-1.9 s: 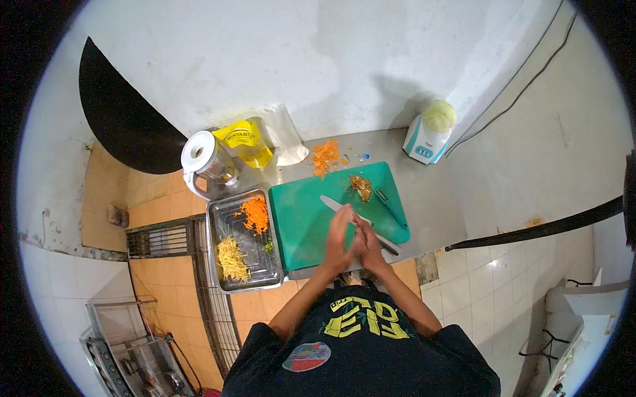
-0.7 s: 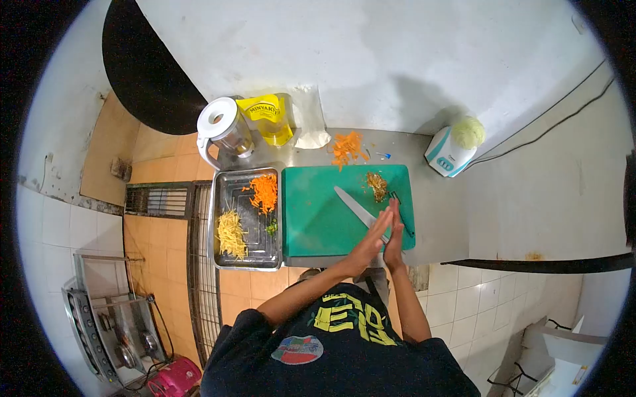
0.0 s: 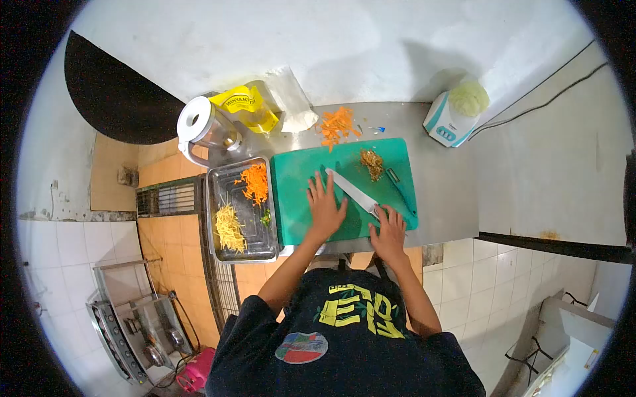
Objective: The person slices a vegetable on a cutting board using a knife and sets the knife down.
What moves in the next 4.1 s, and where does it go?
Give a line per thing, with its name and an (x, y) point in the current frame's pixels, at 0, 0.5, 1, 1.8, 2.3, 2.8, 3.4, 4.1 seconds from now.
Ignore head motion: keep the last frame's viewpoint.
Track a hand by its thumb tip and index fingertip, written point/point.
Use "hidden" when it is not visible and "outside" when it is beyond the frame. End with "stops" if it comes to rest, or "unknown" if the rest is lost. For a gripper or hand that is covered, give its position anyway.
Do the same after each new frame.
large kitchen knife: (362, 198) (370, 201) (444, 208) (396, 190) (361, 216) (359, 222) (355, 208) (347, 205)
left hand: (344, 199)/(328, 172) (361, 217)/(342, 195) (371, 138)/(369, 131) (344, 177)/(344, 177) (336, 198)/(336, 197) stops
right hand: (374, 225)/(378, 207) (383, 229)/(381, 212) (428, 229)/(432, 242) (404, 222)/(401, 229) (372, 242)/(377, 238) (370, 249)/(375, 250) (364, 230)/(368, 230) (356, 231)/(361, 230)

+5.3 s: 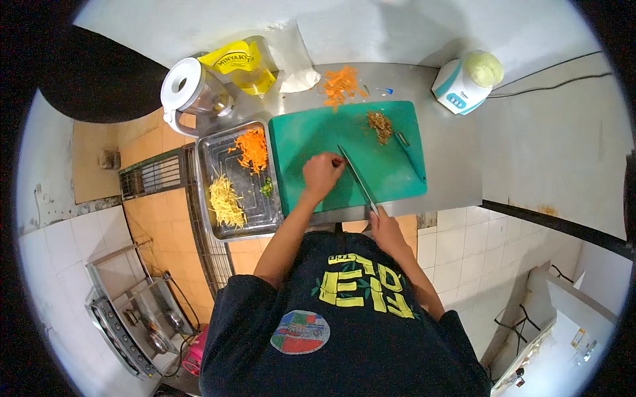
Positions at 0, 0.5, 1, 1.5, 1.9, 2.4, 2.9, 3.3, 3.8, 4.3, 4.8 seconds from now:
large kitchen knife: (363, 188) (366, 171) (363, 186) (366, 186) (361, 188) (361, 187) (365, 191) (372, 180) (378, 164) (383, 177) (393, 151)
left hand: (344, 165)/(341, 161) (342, 165)/(336, 158) (343, 165)/(335, 160) (343, 165)/(337, 159) (340, 165)/(335, 159) (339, 166)/(333, 157) (328, 161)/(323, 154) (287, 170)/(282, 170) (305, 199)/(299, 198) (350, 190)/(339, 180) (331, 167)/(322, 158)
right hand: (371, 214)/(376, 214) (369, 203)/(377, 197) (369, 212)/(376, 208) (370, 214)/(376, 213) (369, 217)/(375, 216) (369, 215)/(375, 213) (373, 220)/(379, 214) (380, 205)/(384, 201) (388, 191)/(388, 192) (397, 205)/(397, 203) (400, 176)/(402, 173)

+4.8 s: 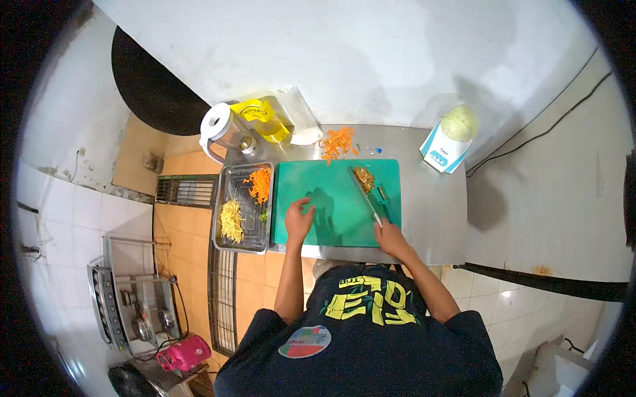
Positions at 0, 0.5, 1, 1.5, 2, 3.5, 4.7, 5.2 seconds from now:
large kitchen knife: (371, 202) (370, 214) (351, 228) (351, 218) (351, 218) (339, 224) (345, 230) (339, 226)
small carrot strip: hidden hidden (331, 157) (324, 204) stops
left hand: (313, 207)/(308, 199) (327, 159)/(321, 153) (330, 159)/(327, 159) (323, 208)/(320, 207) (318, 199)/(317, 196) (325, 206)/(321, 204) stops
right hand: (374, 225)/(379, 224) (370, 241)/(377, 241) (349, 256)/(351, 260) (351, 244)/(354, 247) (350, 240)/(353, 244) (345, 256)/(346, 236) (351, 262)/(352, 243) (345, 259)/(345, 240)

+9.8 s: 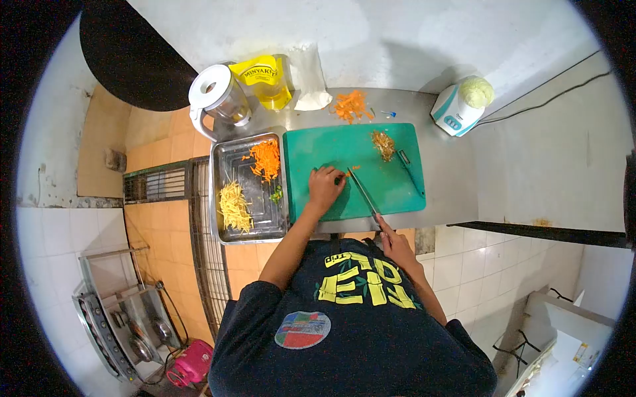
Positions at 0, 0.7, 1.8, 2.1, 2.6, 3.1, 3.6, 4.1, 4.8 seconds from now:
small carrot strip: (346, 175) (346, 174) (344, 176) (344, 177) (342, 177) (343, 175) (372, 160) stops
left hand: (343, 178)/(341, 176) (343, 178)/(340, 177) (341, 178)/(334, 176) (341, 178)/(334, 176) (340, 179)/(334, 177) (339, 179)/(334, 177) (332, 175)/(327, 173) (342, 182)/(333, 179) (340, 182)/(332, 176)

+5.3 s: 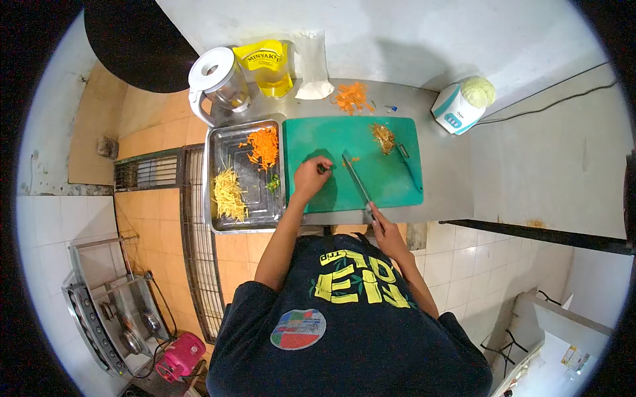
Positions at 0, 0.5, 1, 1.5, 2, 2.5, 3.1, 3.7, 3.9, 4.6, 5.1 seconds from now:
large kitchen knife: (362, 190) (380, 172) (353, 169) (369, 182) (395, 196) (387, 184) (406, 193) (403, 174) (385, 189) (382, 187) (407, 184)
left hand: (329, 173)/(329, 166) (333, 166)/(328, 147) (330, 163)/(320, 142) (371, 194)/(376, 174) (363, 157)/(362, 149) (323, 146)/(341, 144) (355, 147)/(345, 131) (322, 208)/(315, 184) (331, 202)/(323, 186) (340, 196)/(340, 181) (352, 195)/(351, 173)
right hand: (374, 222)/(373, 202) (389, 207)/(388, 188) (368, 192)/(365, 173) (383, 218)/(380, 199) (396, 235)/(402, 217) (393, 216)/(395, 200) (417, 230)/(412, 218) (411, 197)/(409, 183) (402, 210)/(397, 196) (397, 205)/(393, 191) (414, 206)/(412, 194)

